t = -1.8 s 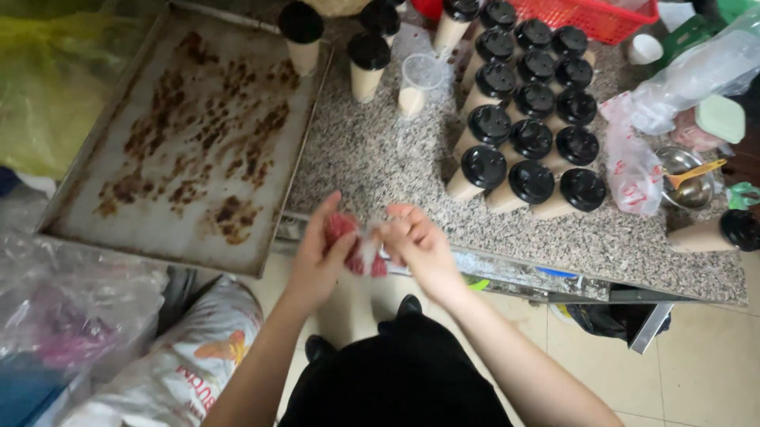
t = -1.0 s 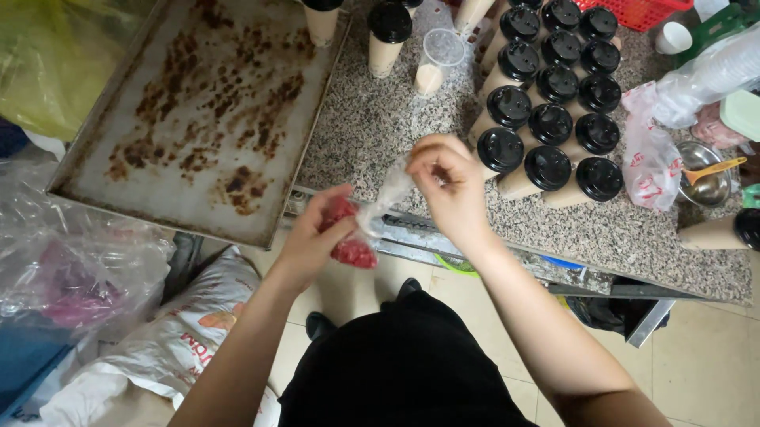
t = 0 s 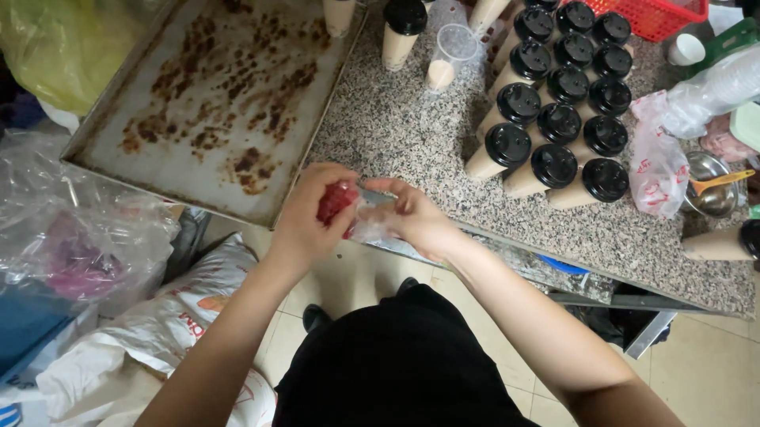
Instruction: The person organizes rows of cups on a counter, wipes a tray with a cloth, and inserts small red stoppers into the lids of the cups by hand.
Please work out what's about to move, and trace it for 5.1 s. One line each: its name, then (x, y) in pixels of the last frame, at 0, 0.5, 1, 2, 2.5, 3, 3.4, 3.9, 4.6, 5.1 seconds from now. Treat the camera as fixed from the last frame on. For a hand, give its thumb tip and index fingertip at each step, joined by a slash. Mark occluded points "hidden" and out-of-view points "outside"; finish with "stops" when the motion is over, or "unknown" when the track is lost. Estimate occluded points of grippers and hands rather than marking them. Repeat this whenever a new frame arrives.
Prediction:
clear plastic bag of red stoppers: (344, 208) (329, 224) (361, 208) (367, 238) (389, 223) (365, 238) (363, 219) (355, 231) (343, 160) (354, 145)
left hand: (348, 200)/(341, 174) (325, 206)/(324, 172) (353, 217)/(353, 206) (359, 222)/(356, 206) (358, 220)/(358, 200) (357, 220)/(358, 204) (341, 208)/(346, 200) (315, 197)/(311, 182) (296, 145)/(303, 150) (321, 133)/(326, 138)
right hand: (373, 212)/(362, 190) (404, 193)/(410, 189) (408, 174)/(390, 149) (382, 216)/(381, 211) (406, 190)/(394, 189) (376, 212)/(372, 204) (409, 180)/(403, 181) (377, 190)/(367, 193) (391, 131)/(381, 140) (385, 126)/(381, 132)

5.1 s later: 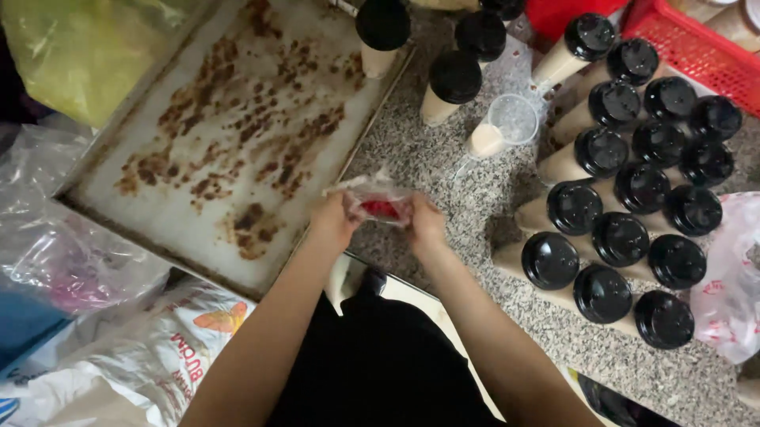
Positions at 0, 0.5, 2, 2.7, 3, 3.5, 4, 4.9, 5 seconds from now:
clear plastic bag of red stoppers: (378, 203) (383, 185) (381, 173) (386, 180) stops
milk tea cup with black lid: (450, 88) (450, 88) (450, 88) (451, 93) (447, 88) (445, 88) (428, 88) (349, 76) (349, 76)
small red stopper: hidden hidden hidden (454, 50) (443, 50) (430, 56) (419, 62) (332, 61) (332, 61)
left hand: (342, 191)/(346, 199) (371, 189)/(346, 162) (367, 175)/(344, 138) (458, 123)/(428, 66) (460, 115)/(437, 62) (461, 115)/(436, 64) (443, 117)/(417, 77) (325, 133)/(297, 85) (306, 108)/(284, 75)
right hand: (415, 192)/(409, 198) (385, 200)/(380, 188) (379, 186)/(378, 174) (464, 62)/(461, 54) (455, 67)/(450, 61) (463, 76)/(450, 65) (461, 78)/(467, 46) (387, 203)/(389, 196) (389, 203)/(390, 198)

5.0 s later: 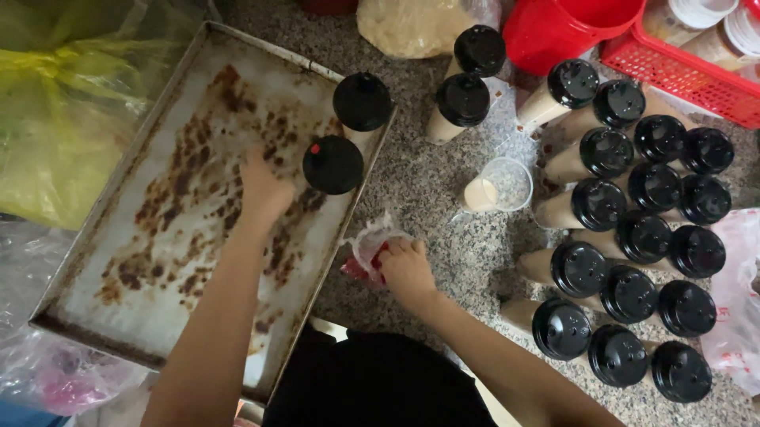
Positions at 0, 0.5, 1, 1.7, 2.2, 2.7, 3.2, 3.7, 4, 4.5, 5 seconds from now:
milk tea cup with black lid: (457, 107) (457, 107) (457, 107) (457, 107) (457, 107) (457, 107) (461, 106) (446, 130) (436, 148) (432, 148) (431, 134)
small red stopper: hidden hidden hidden hidden hidden hidden hidden (476, 193) (463, 119) (450, 109) (436, 99)
left hand: (291, 180)/(263, 147) (360, 124)/(329, 80) (376, 128)/(345, 72) (377, 129)/(345, 72) (377, 130)/(349, 74) (422, 108)/(408, 70) (478, 138)/(436, 73) (462, 154)/(427, 101) (453, 174)/(417, 118) (451, 179)/(416, 118) (450, 166)/(409, 103)
right hand: (387, 266)/(388, 260) (403, 195)/(406, 189) (377, 79)/(383, 68) (372, 77)/(372, 70) (376, 80)/(377, 68) (391, 267)/(391, 259) (390, 265)/(391, 254) (453, 210)/(452, 198) (460, 131)/(458, 129) (443, 129)/(444, 123) (480, 140)/(501, 120)

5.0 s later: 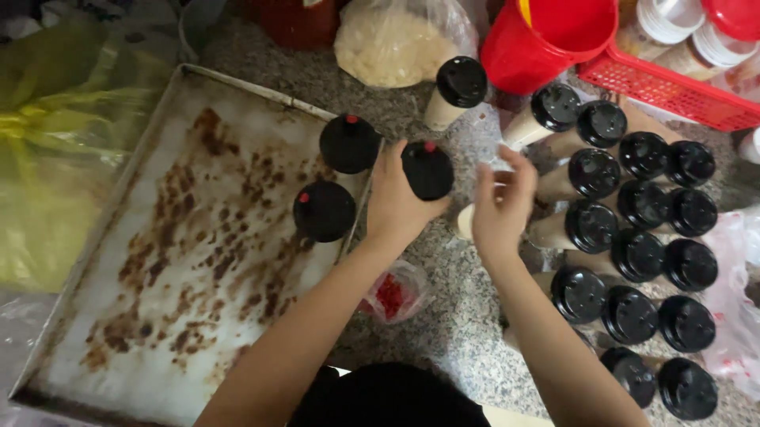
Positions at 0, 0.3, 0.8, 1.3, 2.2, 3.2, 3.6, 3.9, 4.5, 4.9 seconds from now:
milk tea cup with black lid: (425, 173) (339, 65) (283, 113) (293, 119) (307, 109) stops
milk tea cup with black lid: (456, 90) (456, 90) (456, 90) (456, 90) (470, 81) (452, 171) (452, 172) (451, 172) (457, 166) (257, 62)
small red stopper: (430, 147) (333, 16) (275, 85) (290, 90) (306, 78) stops
small red stopper: hidden hidden hidden hidden (496, 167) (462, 148) (457, 144) (457, 143) (458, 139) (231, 9)
left hand: (445, 199)/(399, 139) (379, 104)/(304, 26) (313, 124)/(271, 88) (316, 143)/(276, 81) (479, 117)/(453, 55) (456, 204)/(441, 142) (457, 204)/(441, 139) (461, 202)/(442, 139) (467, 195)/(437, 130) (297, 102)/(226, 13)
right hand: (473, 171)/(493, 151) (456, 216)/(459, 204) (378, 292)/(387, 276) (403, 293)/(394, 268) (476, 189)/(476, 181) (466, 153)/(463, 148) (461, 149)/(458, 143) (461, 150)/(460, 145) (482, 139)/(481, 122) (462, 218)/(449, 209)

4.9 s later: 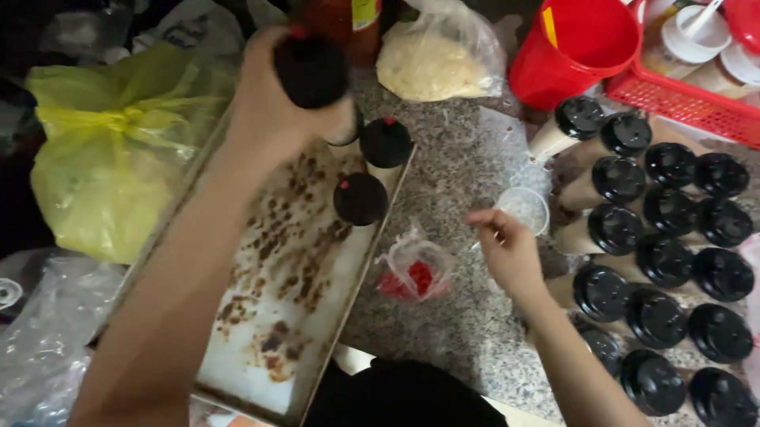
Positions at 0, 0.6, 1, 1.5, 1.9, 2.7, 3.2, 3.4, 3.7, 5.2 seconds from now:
milk tea cup with black lid: (312, 76) (291, 92) (295, 91) (309, 96) stops
milk tea cup with black lid: (569, 125) (569, 125) (569, 125) (569, 125) (569, 125) (584, 123) (447, 201) (327, 282) (306, 290) (243, 90)
small red stopper: (298, 32) (284, 66) (290, 63) (309, 61) stops
small red stopper: hidden hidden hidden hidden hidden hidden (461, 267) (381, 265) (328, 254) hidden
left hand: (342, 110)/(292, 36) (302, 107)/(285, 68) (310, 114)/(283, 54) (362, 186)/(345, 159) (521, 171)/(528, 148) (585, 144)/(582, 78) (448, 243)/(431, 114) (345, 315)/(307, 210) (325, 312)/(287, 225) (189, 76)/(210, 82)
right hand: (485, 228)/(472, 219) (434, 291)/(426, 283) (437, 285)/(431, 275) (416, 292)/(422, 276) (422, 285)/(429, 276) (445, 293)/(445, 287) (469, 275)/(463, 273) (386, 272)/(385, 261) (319, 271)/(319, 262) (447, 266)/(445, 251)

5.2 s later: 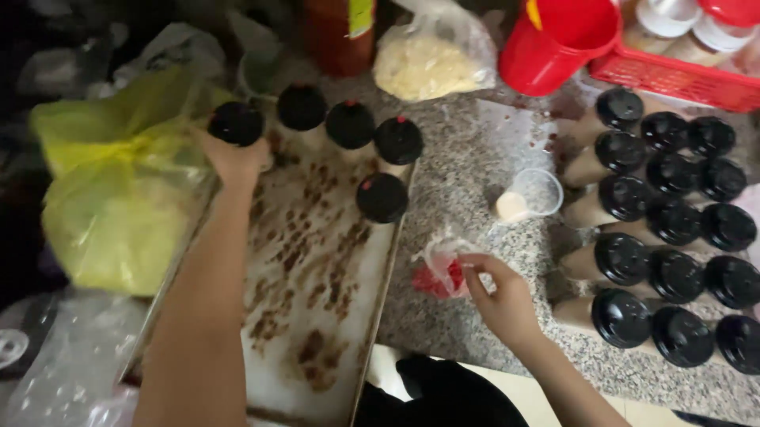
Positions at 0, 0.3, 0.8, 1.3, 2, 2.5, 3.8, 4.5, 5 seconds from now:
clear plastic bag of red stoppers: (444, 267) (444, 267) (444, 267) (464, 276) stops
milk tea cup with black lid: (237, 128) (241, 110) (269, 110) (269, 110) (269, 110) (269, 110) (269, 110) (269, 110) hidden
milk tea cup with black lid: (608, 317) (608, 317) (608, 317) (608, 317) (629, 330) (635, 322) (302, 214) (299, 189) (299, 189)
small red stopper: hidden hidden hidden hidden (735, 344) hidden (303, 223) (296, 202) hidden
left hand: (184, 123)/(201, 124) (250, 100)/(188, 94) (274, 170)/(232, 158) (488, 279)/(489, 253) (623, 362)/(621, 296) (629, 337)/(622, 296) (328, 216)/(272, 201) (443, 288)/(428, 263) (529, 226)/(500, 178)
right hand: (468, 271)/(462, 257) (484, 297)/(480, 282) (463, 290)/(461, 281) (462, 295)/(465, 285) (694, 342)/(686, 337) (637, 337)/(645, 342) (478, 293)/(475, 288) (547, 275)/(545, 268) (700, 322)/(704, 317)

